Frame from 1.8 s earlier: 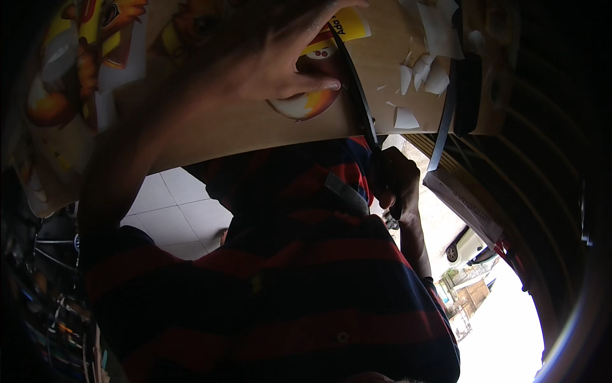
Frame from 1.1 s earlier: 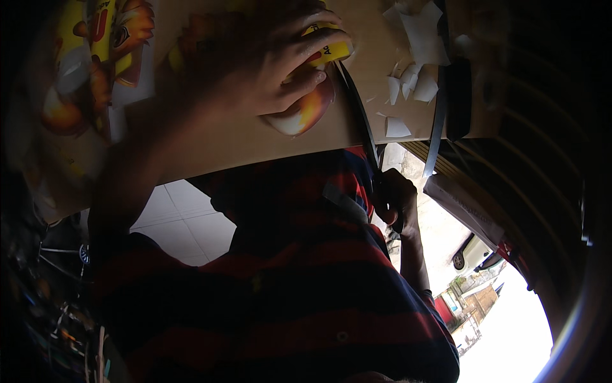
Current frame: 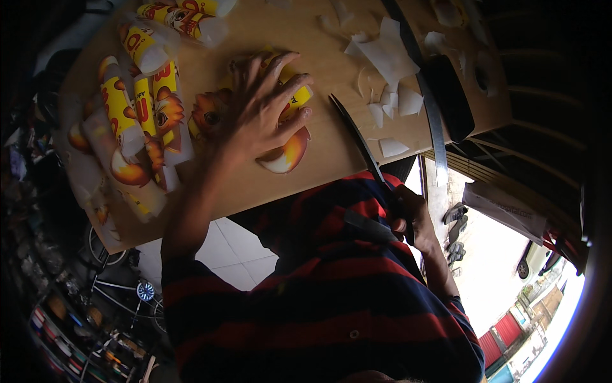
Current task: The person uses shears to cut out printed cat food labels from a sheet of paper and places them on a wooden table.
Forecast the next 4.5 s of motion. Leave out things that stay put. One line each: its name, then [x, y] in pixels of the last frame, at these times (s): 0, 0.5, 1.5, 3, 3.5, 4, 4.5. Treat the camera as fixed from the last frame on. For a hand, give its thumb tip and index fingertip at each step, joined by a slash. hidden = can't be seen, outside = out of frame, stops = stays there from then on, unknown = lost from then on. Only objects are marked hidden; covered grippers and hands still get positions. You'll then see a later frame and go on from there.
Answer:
large black shears: [374, 168] [369, 172] [370, 159] stops
yellow cat food label: [268, 113] [265, 125] stops
left hand: [306, 110]/[309, 78] [320, 117]/[316, 78] [321, 115]/[308, 58] [319, 110]/[307, 55] [312, 108]/[293, 50] unknown
right hand: [386, 227]/[389, 217] [375, 228]/[382, 210] [382, 225]/[388, 213] [380, 220]/[385, 201] [383, 221]/[386, 199] [383, 216]/[384, 195] [380, 216]/[385, 193]

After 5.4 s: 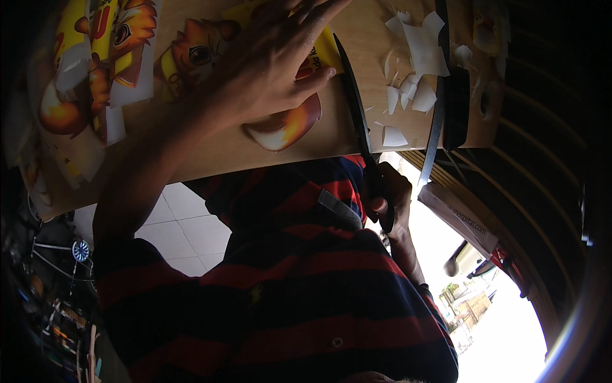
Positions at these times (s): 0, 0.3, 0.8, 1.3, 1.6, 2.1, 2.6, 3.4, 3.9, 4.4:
large black shears: [364, 134] [361, 132] [360, 131] [359, 131] [360, 128] [361, 128] [359, 126] [358, 122] [356, 113] [356, 107]
yellow cat food label: [253, 72] [254, 71] [255, 71] [255, 69] [256, 68] [256, 68] [256, 67] [264, 64] [262, 60] [260, 60]
right hand: [375, 209]/[365, 181] [369, 203]/[363, 179] [367, 199]/[365, 179] [366, 199]/[365, 178] [369, 192]/[365, 173] [361, 186]/[366, 172] [362, 183]/[362, 168] [362, 176]/[364, 160] [359, 170]/[362, 157] [354, 163]/[361, 155]

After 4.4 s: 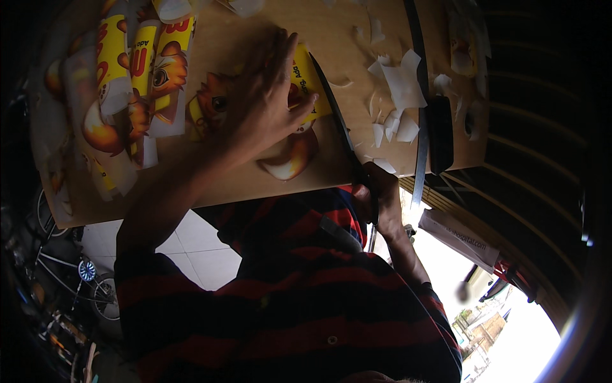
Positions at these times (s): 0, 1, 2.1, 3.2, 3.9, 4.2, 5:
large black shears: [348, 144] [350, 133] [348, 124] [382, 117] [340, 77] [332, 84] [413, 124]
yellow cat food label: [268, 107] [267, 106] [267, 105] [268, 109] [278, 119] [275, 111] [270, 45]
left hand: [312, 93]/[294, 37] [311, 93]/[294, 34] [311, 94]/[292, 33] [305, 95]/[303, 41] [299, 46]/[300, 43] [278, 10]/[277, 6] [276, 79]/[255, 26]
right hand: [348, 191]/[356, 185] [350, 177]/[360, 171] [345, 166]/[356, 164] [381, 157]/[382, 161] [339, 122]/[330, 129] [328, 115]/[323, 133] [416, 183]/[390, 171]

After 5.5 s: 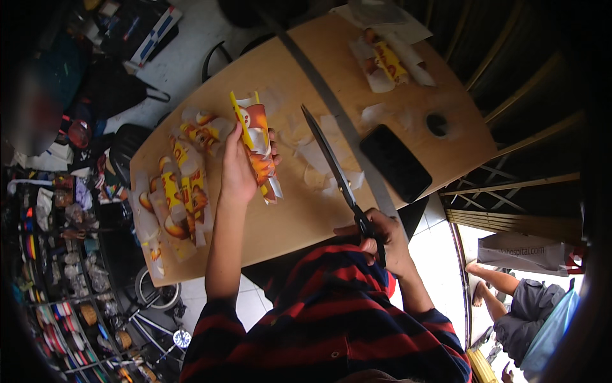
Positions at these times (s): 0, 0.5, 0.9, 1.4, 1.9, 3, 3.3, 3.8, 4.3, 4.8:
large black shears: [348, 194] [432, 190] [437, 188] [446, 190] [443, 189] [234, 196] [238, 203] [236, 203] [241, 201] [243, 202]
yellow cat food label: [256, 146] [347, 53] [362, 63] [341, 60] [345, 59] stops
yellow cat food label: hidden [410, 60] [410, 60] [410, 60] [410, 60] [403, 55] [421, 69] [403, 52] [402, 67] [374, 44]
left hand: [240, 125]/[265, 120] [352, 39]/[347, 43] [371, 57]/[353, 52] [345, 42]/[327, 37] [348, 50]/[332, 42] [254, 215]/[250, 204] [254, 222]/[249, 218] [254, 221]/[244, 216] [259, 221]/[241, 211] [264, 221]/[243, 211]
right hand: [362, 243]/[363, 233] [431, 242]/[421, 233] [437, 236]/[428, 232] [441, 235]/[430, 227] [438, 232]/[431, 229] [403, 74]/[408, 62] [411, 62]/[416, 57] [426, 54]/[427, 51] [395, 54]/[407, 47] [357, 58]/[361, 51]

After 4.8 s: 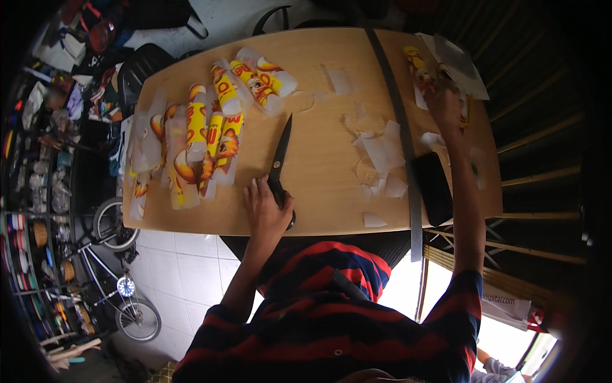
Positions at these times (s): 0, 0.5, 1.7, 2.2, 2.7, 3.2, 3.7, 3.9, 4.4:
yellow cat food label: [446, 81] [480, 30] [485, 91] [441, 93] [452, 106] [436, 97] [364, 123] [373, 143] [375, 143]
left hand: [286, 194]/[266, 176] [288, 196]/[268, 178] [279, 195]/[262, 176] [284, 194]/[262, 176] [283, 194]/[260, 176] [348, 155]/[341, 124] [363, 116]/[353, 107] [371, 122]/[362, 110] [370, 149]/[363, 120]
right hand: [428, 85]/[433, 81] [502, 58]/[494, 55] [487, 95]/[492, 93] [445, 99]/[453, 92] [456, 95]/[458, 101] [459, 114]/[444, 96] [396, 145]/[405, 127] [383, 136]/[394, 130] [389, 136]/[391, 132]

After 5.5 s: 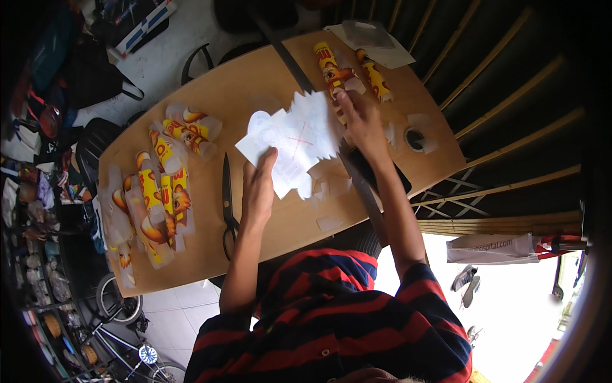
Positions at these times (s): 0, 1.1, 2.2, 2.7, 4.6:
yellow cat food label: [334, 75] [322, 109] [288, 175] [298, 191] [329, 84]
yellow cat food label: [290, 144] [280, 123] [294, 90] [294, 90] [313, 96]
yellow cat food label: [374, 76] [374, 76] [374, 76] [374, 76] [384, 87]
left hand: [276, 148]/[276, 139] [269, 134]/[282, 114] [286, 186]/[275, 170] [275, 203]/[269, 190] [298, 86]/[295, 71]
right hand: [336, 100]/[341, 97] [333, 142]/[325, 138] [323, 182]/[332, 152] [335, 184]/[334, 181] [383, 107]/[391, 93]

